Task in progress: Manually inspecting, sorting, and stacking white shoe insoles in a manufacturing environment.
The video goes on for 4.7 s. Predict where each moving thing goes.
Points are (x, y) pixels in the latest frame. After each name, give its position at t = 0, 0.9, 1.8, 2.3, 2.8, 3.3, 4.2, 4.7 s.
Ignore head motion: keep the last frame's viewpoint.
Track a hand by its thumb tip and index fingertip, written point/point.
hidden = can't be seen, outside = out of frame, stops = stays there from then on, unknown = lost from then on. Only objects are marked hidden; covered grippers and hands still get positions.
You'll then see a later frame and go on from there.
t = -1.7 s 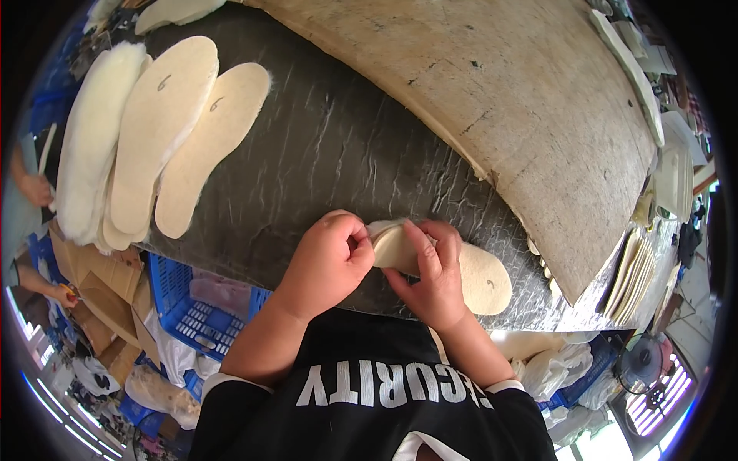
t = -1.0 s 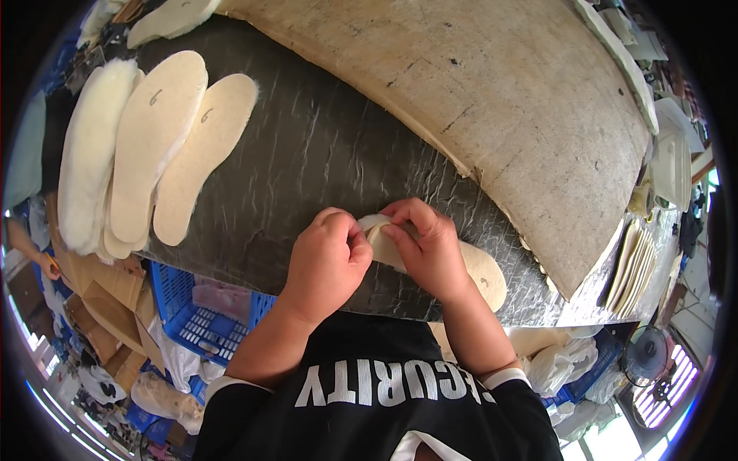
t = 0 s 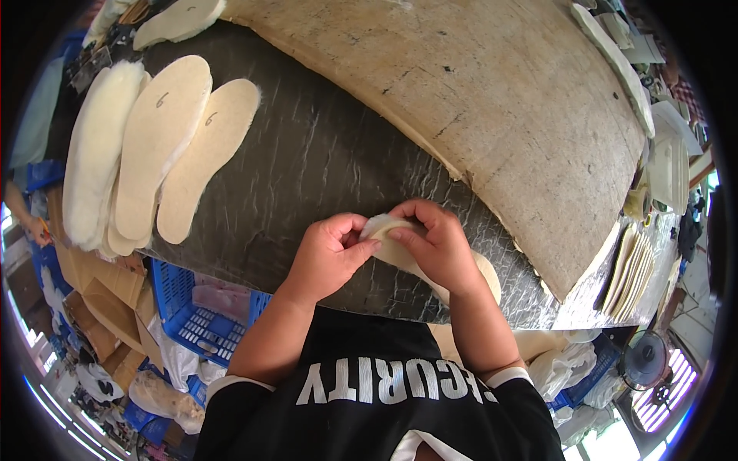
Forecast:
cream fleece-lined insole: (431, 256) (436, 278) (435, 341) (435, 403) (425, 418) (403, 399) (428, 259) (441, 274)
left hand: (375, 249)/(374, 234) (375, 281)/(370, 262) (383, 310)/(375, 285) (381, 370)/(379, 365) (373, 386)/(365, 380) (345, 381)/(331, 374) (417, 273)/(415, 214) (390, 292)/(390, 273)
right hand: (393, 234)/(395, 222) (393, 285)/(403, 274) (397, 261)/(373, 272) (399, 353)/(379, 344) (399, 396)/(412, 380) (428, 380)/(442, 363) (446, 262)/(473, 225) (495, 246)/(496, 234)

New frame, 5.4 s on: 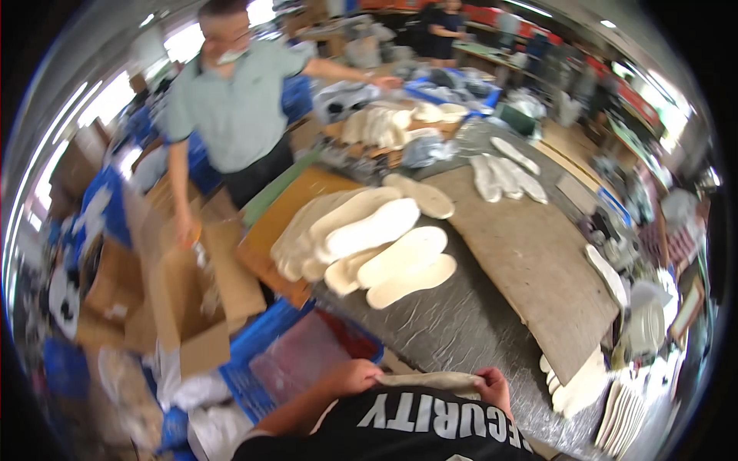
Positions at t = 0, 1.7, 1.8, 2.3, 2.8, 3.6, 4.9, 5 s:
cream fleece-lined insole: (429, 381) (431, 350) (439, 342) (371, 191) (369, 202) stops
cream felt insole marked 6: (579, 385) (579, 385) (579, 385) (579, 385) (579, 385) (565, 371) (492, 369) (469, 361)
left hand: (377, 383)/(383, 378) (404, 362)/(411, 358) (405, 358)/(416, 344) (354, 225)/(344, 194) (387, 256)/(389, 237) (490, 403)/(503, 397) (440, 346)/(444, 344) (424, 337)/(425, 336)
right hand: (473, 383)/(476, 376) (461, 346)/(457, 340) (477, 340)/(475, 328) (457, 340)/(453, 336) (465, 369)/(465, 364) (587, 353)/(591, 348) (523, 392)/(528, 386) (504, 381)/(507, 376)

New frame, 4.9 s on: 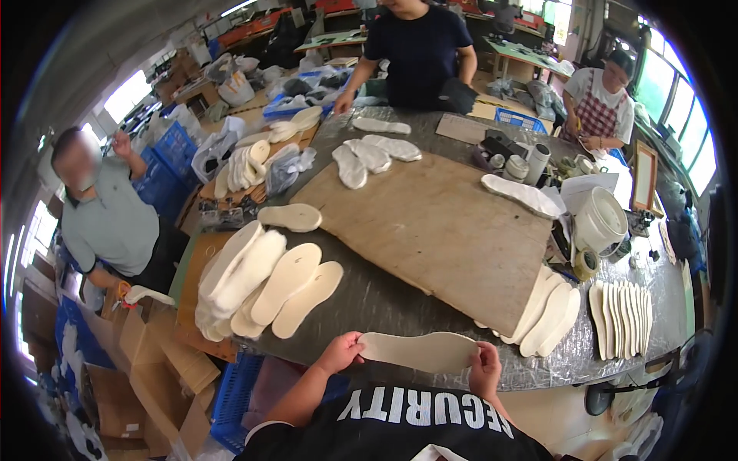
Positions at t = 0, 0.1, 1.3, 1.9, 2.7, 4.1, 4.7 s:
cream felt insole marked 6: (417, 350) (393, 351) (392, 354) (392, 354) (387, 357) (278, 357) (313, 359)
white fleece insole liner: (349, 166) (349, 166) (349, 166) (391, 247) (435, 343) (342, 347) (388, 350)
left hand: (364, 348)/(368, 344) (347, 345)/(349, 344) (351, 199)/(351, 197) (405, 293)/(402, 294) (381, 372)/(386, 343) (281, 379)/(278, 361) (303, 377)/(302, 355)
right hand: (472, 354)/(474, 346) (450, 350)/(450, 344) (462, 364)/(460, 368) (457, 348)/(455, 352) (475, 362)/(474, 365) (372, 345)/(372, 345) (438, 352)/(438, 346)

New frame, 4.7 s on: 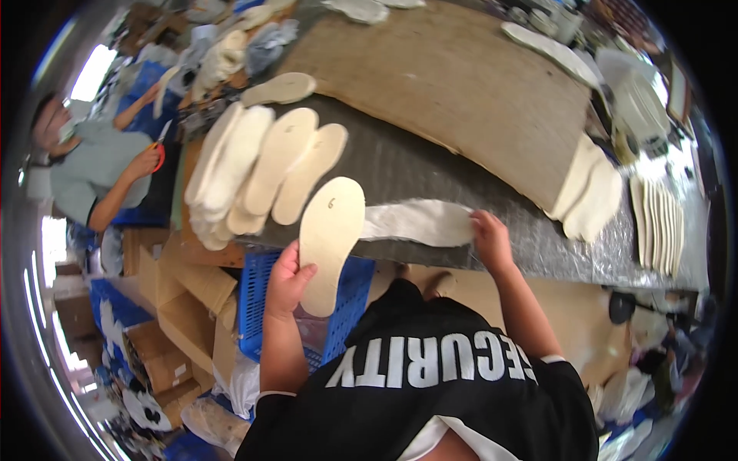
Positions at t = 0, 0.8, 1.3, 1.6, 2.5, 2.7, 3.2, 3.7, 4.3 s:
cream felt insole marked 6: (327, 242) (409, 244) (413, 227) (413, 223) (413, 222) (413, 222) (414, 224) (411, 232) (411, 240)
white fleece insole liner: (415, 222) (424, 211) (444, 213) (448, 213) (449, 215) (450, 215) (449, 214) (423, 209) (416, 211)
left hand: (317, 266)/(314, 240) (389, 280)/(391, 229) (384, 250)/(401, 218) (384, 245)/(401, 214) unknown
right hand: (474, 225)/(473, 218) (465, 246)/(455, 241) (461, 251)/(453, 237) (461, 250)/(451, 236) (460, 249)/(451, 235) (461, 249)/(452, 234) (459, 253)/(470, 237) (432, 270)/(449, 223) (434, 271)/(446, 228)

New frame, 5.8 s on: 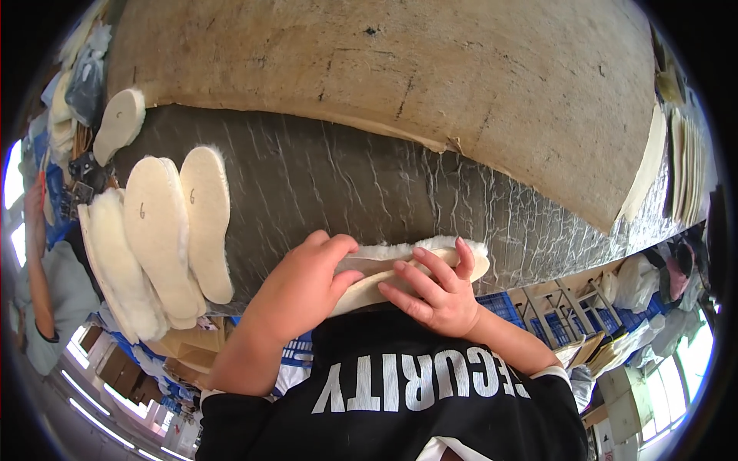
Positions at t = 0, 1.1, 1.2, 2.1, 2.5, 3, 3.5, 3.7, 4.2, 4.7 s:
cream felt insole marked 6: (386, 284) (383, 269) (383, 267) (393, 250) (373, 244) (382, 250) (363, 233) (361, 229) (359, 228) (358, 239)
white fleece insole liner: (386, 256) (384, 245) (383, 244) (389, 249) (362, 244) (355, 224) (353, 230) (348, 227) (348, 226) (355, 232)
left hand: (349, 271)/(351, 253) (366, 248)/(363, 247) (366, 245)/(362, 245) (295, 250)/(296, 245) (297, 239)/(310, 236) (295, 219)/(304, 220) (295, 221)/(308, 223) (296, 223)/(308, 223) (296, 224)/(309, 226) (306, 240)/(308, 241)
right hand: (399, 296)/(382, 288) (399, 292)/(392, 252) (400, 292)/(391, 250) (359, 274)/(324, 243) (362, 260)/(332, 214) (366, 256)/(343, 208) (356, 248)/(317, 199) stops

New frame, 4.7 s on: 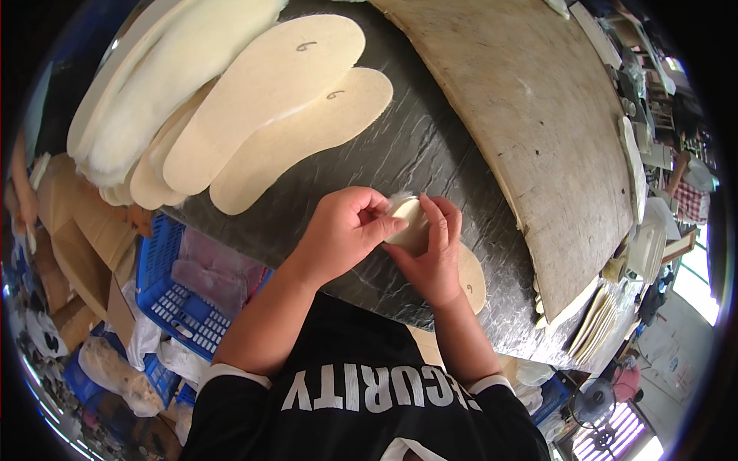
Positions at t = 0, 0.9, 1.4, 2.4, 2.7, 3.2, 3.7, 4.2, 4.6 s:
cream felt insole marked 6: (429, 244) (420, 251) (423, 262) (426, 256) (427, 262) (420, 279) (429, 335) (420, 312) (419, 267)
white fleece insole liner: (424, 239) (422, 245) (414, 247) (427, 252) (428, 258) (410, 286) (423, 346) (423, 307) (422, 262)
left hand: (392, 217)/(386, 219) (377, 203)/(375, 212) (374, 213)/(368, 220) (384, 241)/(366, 229) (381, 239)/(361, 228) (404, 291)/(400, 221) (391, 322)/(392, 301) (383, 287)/(376, 268) (401, 282)/(414, 226)
right hand: (390, 250)/(422, 195) (395, 255)/(413, 214) (372, 267)/(400, 235) (375, 267)/(402, 220) (388, 237)/(393, 228) (399, 222)/(383, 237) (410, 301)/(385, 304) (398, 304)/(413, 293) (402, 279)/(430, 233)

